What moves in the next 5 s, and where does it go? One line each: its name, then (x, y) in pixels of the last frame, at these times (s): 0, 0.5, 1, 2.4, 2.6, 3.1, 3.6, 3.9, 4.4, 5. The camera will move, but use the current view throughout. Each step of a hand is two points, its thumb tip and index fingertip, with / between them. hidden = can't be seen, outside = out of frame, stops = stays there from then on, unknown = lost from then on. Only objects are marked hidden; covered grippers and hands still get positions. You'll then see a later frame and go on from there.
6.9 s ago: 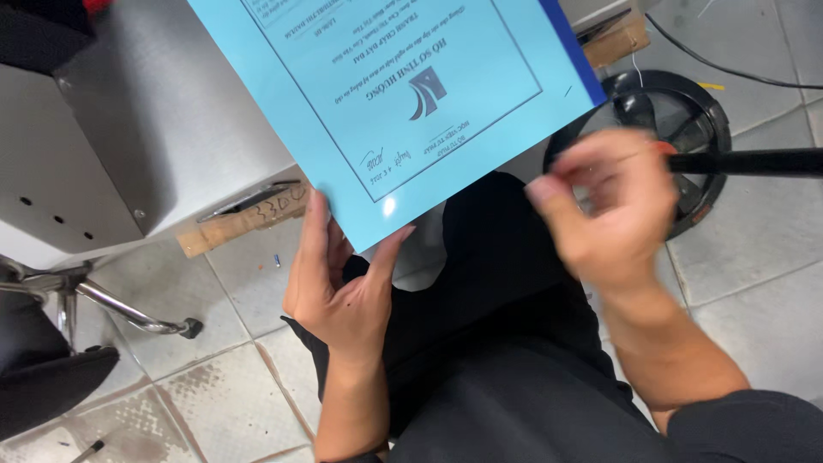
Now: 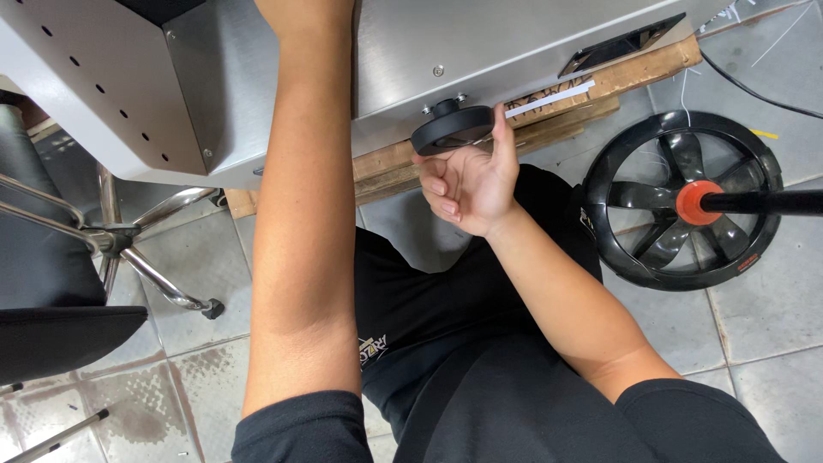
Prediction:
black handwheel knob: (453, 130) (451, 129) (449, 128) (447, 113) stops
right hand: (518, 108)/(418, 164) (519, 109)/(411, 160) (509, 104)/(430, 160) outside outside outside outside outside outside outside

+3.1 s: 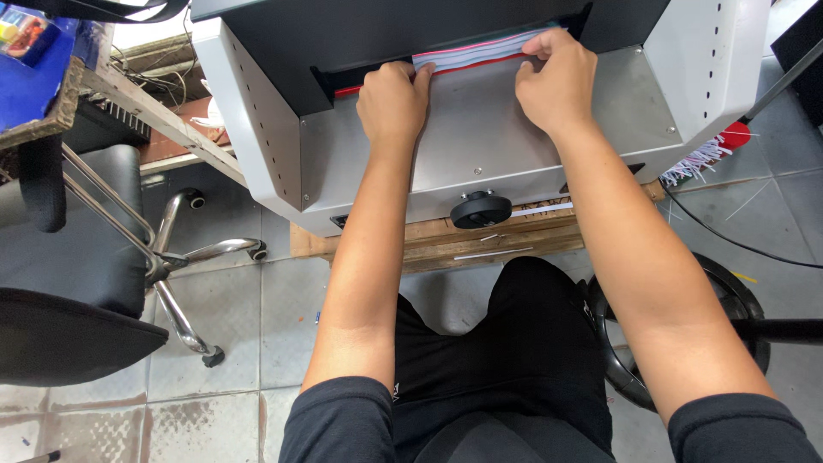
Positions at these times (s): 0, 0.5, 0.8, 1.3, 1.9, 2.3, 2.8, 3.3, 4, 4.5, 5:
stack of blue-covered booklets: (484, 50) (474, 54) (476, 54) (473, 58) (479, 54) (478, 89) stops
left hand: (431, 65)/(414, 87) (432, 66)/(413, 85) (434, 66)/(415, 84) (434, 63)/(416, 86) (434, 59)/(415, 84) (403, 151)/(382, 144) (378, 219)/(285, 212) stops
right hand: (526, 62)/(530, 50) (536, 63)/(539, 48) (545, 59)/(545, 45) (548, 62)/(551, 44) (555, 35)/(554, 26) (650, 112)/(704, 88) (595, 178)/(707, 148) stops

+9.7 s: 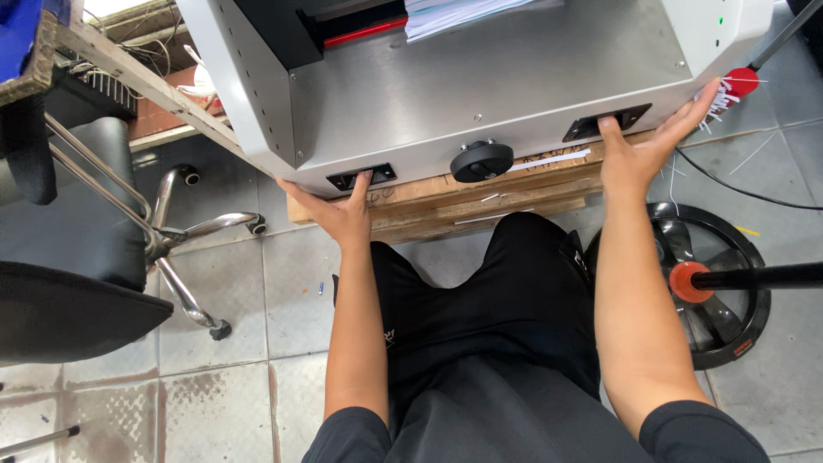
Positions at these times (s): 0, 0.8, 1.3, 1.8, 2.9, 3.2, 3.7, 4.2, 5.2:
bunch of white paper trimmings: (473, 13) (461, 20) (480, 29) hidden (472, 25) (471, 53) (463, 46) (462, 45) (488, 84)
right hand: (602, 122)/(717, 83) (510, 25)/(521, 16) (518, 44)/(542, 29) unknown

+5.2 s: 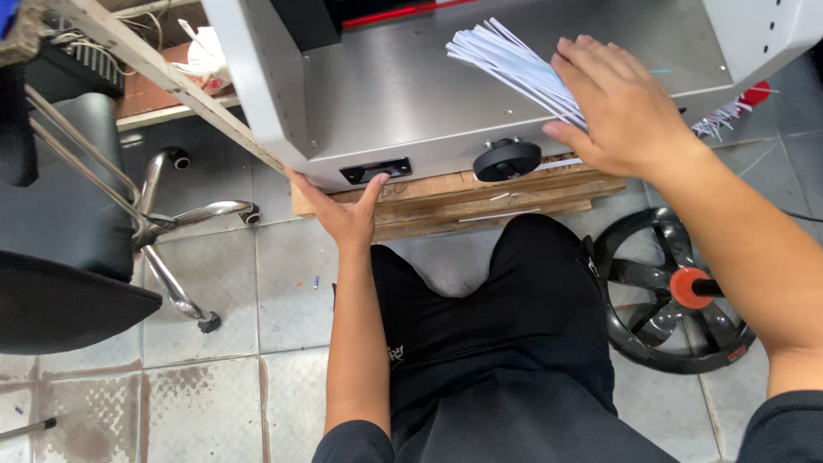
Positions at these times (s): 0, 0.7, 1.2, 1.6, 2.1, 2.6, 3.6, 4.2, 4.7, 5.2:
bunch of white paper trimmings: (527, 75) (822, 161) hidden hidden hidden hidden hidden hidden hidden hidden
thin paper sliver: hidden hidden hidden hidden hidden hidden hidden outside (579, 15) hidden
left hand: (385, 177)/(288, 164) (372, 194)/(269, 192) (366, 195)/(266, 189) (369, 197)/(272, 178) (381, 200)/(279, 168) (384, 193)/(287, 164) (388, 190)/(294, 159) (386, 191)/(294, 162) (385, 194)/(290, 163) (373, 203)/(281, 177)
right hand: (554, 123)/(561, 61) outside (703, 49)/(713, 41) (721, 62)/(729, 51) (744, 137)/(752, 111) (510, 39)/outside (493, 25)/outside (551, 76)/(541, 27) (572, 127)/(574, 68) (799, 116)/(785, 120)

